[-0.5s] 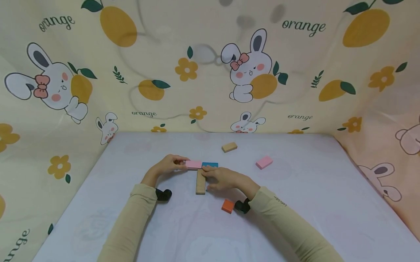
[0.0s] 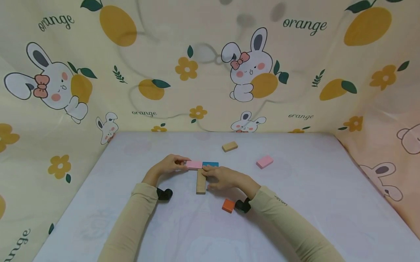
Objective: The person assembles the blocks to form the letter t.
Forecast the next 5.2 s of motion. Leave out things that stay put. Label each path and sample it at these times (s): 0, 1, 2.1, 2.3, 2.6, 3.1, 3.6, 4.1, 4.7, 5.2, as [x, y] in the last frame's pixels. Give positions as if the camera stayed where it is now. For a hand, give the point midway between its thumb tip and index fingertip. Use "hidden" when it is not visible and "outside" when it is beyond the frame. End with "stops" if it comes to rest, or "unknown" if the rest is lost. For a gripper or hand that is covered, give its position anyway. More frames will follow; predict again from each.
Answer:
left hand: [193, 164] [194, 165] [192, 163] [191, 163] [194, 165] [200, 170] [206, 178] stops
right hand: [209, 180] [208, 179] [209, 178] [210, 178] [211, 175] [215, 172] [219, 165] [224, 160] [232, 153] [238, 148]

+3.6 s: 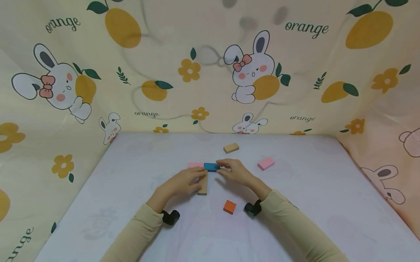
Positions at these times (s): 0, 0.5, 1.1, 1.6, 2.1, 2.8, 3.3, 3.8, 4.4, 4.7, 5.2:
right hand: [221, 166] [226, 161] [233, 154] [239, 150] [239, 148] [237, 149] [237, 149] [236, 149] [235, 149] [234, 149] [232, 150]

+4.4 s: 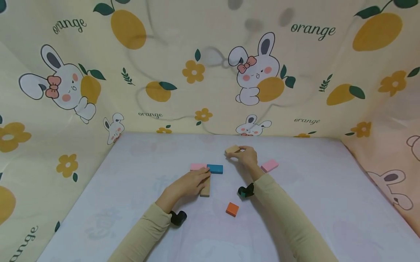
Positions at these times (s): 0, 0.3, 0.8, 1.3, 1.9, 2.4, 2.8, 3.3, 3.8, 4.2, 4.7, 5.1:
short plain wooden block: [232, 150] [231, 150] [228, 151] [226, 152] [222, 153] [220, 153] [218, 153] [214, 154] [212, 155] stops
right hand: [238, 151] [237, 151] [235, 152] [232, 153] [229, 152] [226, 153] [223, 153] [219, 154] [217, 154] [216, 155] stops

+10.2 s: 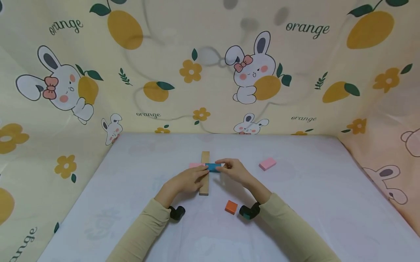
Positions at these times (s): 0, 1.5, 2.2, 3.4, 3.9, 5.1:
right hand: [220, 165] [228, 176] [230, 186] [235, 205] [236, 207] [234, 204]

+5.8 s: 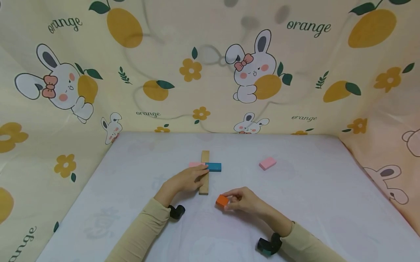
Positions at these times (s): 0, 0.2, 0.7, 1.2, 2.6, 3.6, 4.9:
orange square block: [222, 201] [220, 201] [217, 200] [212, 199] [209, 200] stops
right hand: [227, 202] [225, 201] [222, 200] [218, 199] [213, 201] [212, 201] [219, 201]

